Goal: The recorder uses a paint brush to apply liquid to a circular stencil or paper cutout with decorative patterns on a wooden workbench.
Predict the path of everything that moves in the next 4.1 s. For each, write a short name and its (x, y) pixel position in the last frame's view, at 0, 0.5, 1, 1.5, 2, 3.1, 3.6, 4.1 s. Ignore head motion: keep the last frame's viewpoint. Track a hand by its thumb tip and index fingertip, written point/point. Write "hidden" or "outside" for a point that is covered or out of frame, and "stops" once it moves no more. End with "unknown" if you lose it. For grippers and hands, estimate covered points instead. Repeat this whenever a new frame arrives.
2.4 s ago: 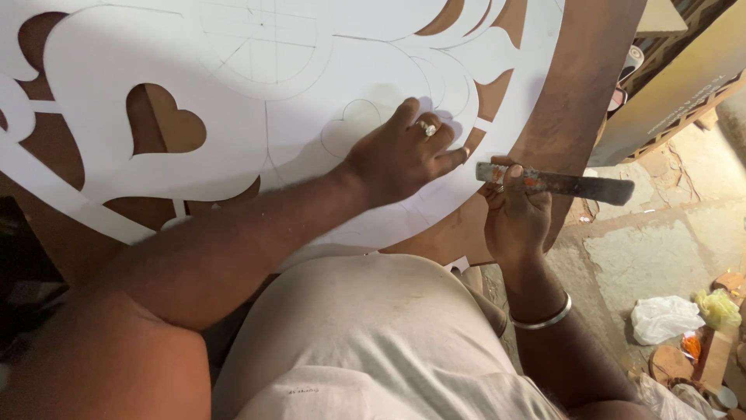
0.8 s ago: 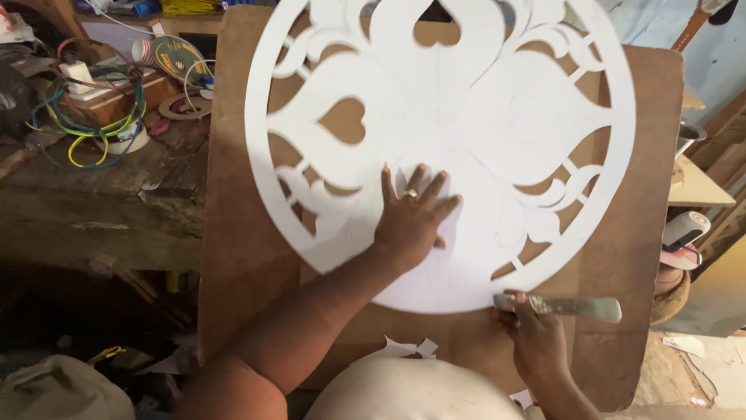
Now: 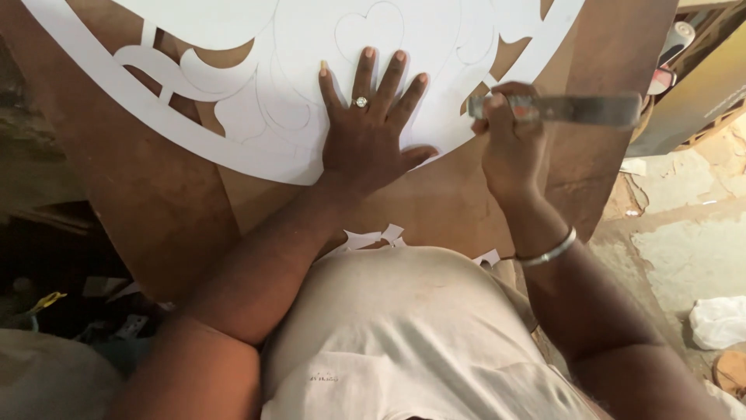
white circular paper stencil: (321, 64) (310, 88) (310, 88) (310, 88) (310, 88) (310, 88) (310, 88) (316, 96)
flat metal cutting knife with orange mark: (555, 110) (528, 90) (527, 94) (527, 86) (524, 89) (519, 98) (517, 97) (555, 107)
right hand: (498, 97)/(492, 94) (473, 91)/(466, 95) (472, 94)/(466, 98) (470, 90)/(467, 99) (467, 95)/(465, 102) (467, 108)/(467, 114) (467, 113)/(470, 116) (484, 108)/(482, 105)

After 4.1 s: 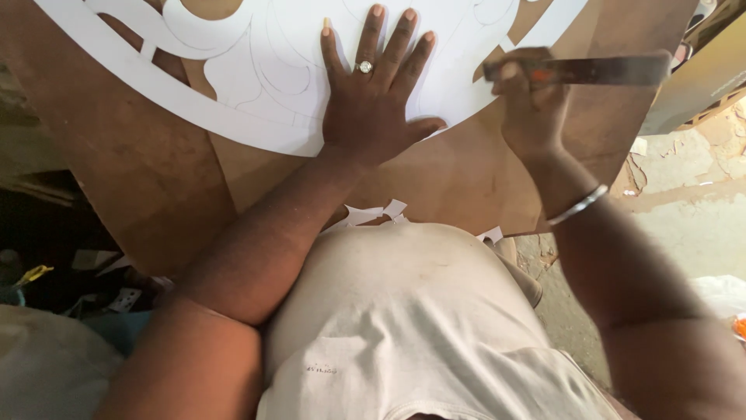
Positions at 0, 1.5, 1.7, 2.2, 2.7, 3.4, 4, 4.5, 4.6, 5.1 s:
white circular paper stencil: (312, 54) (296, 72) stops
flat metal cutting knife with orange mark: (576, 71) (552, 31) (551, 32) (549, 26) (543, 31) (532, 45) (526, 56) (519, 60) (517, 60) (566, 75)
left hand: (441, 126)/(430, 35) (449, 142)/(423, 55) stops
right hand: (496, 74)/(494, 71) (486, 30)/(476, 35) (487, 28)/(475, 36) (486, 32)/(475, 39) (481, 43)/(469, 48) (464, 61)/(461, 69) (461, 76)/(462, 85) (460, 87)/(464, 88) (463, 89)/(464, 89) (511, 49)/(512, 43)

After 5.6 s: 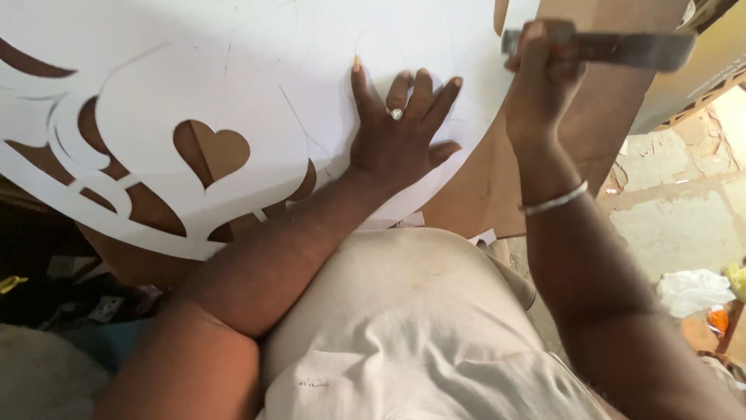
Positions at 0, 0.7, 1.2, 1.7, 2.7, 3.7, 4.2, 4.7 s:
white circular paper stencil: (256, 87) (264, 91) (264, 91) (264, 91) (264, 91) (264, 81) (256, 68) (226, 1)
flat metal cutting knife with orange mark: (597, 48) (596, 51) (593, 26) (590, 37) (579, 71) (532, 101) (496, 141) (539, 25)
left hand: (456, 145)/(456, 83) (460, 146)/(465, 79) (460, 147)/(464, 79) (461, 144)/(463, 77) (460, 145)/(464, 76) (454, 157)/(464, 78) (441, 160)/(458, 79) (426, 179)/(447, 101)
right hand: (537, 27)/(530, 36) (533, 39)/(524, 46) (534, 31)/(520, 55) (526, 45)/(515, 59) (512, 77)/(500, 94) (534, 52)/(522, 30) (497, 114)/(492, 83) outside

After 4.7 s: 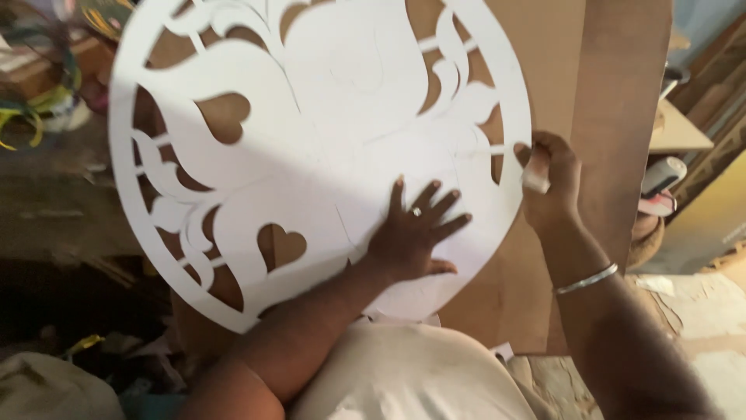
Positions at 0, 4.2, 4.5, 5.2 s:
white circular paper stencil: (321, 146) (518, 193) (518, 193) (501, 187)
flat metal cutting knife with orange mark: (537, 169) (507, 189) (519, 199) (539, 228)
right hand: (519, 148)/(524, 137) (468, 205)/(468, 213) (474, 209)/(473, 216) (491, 223)/(487, 219)

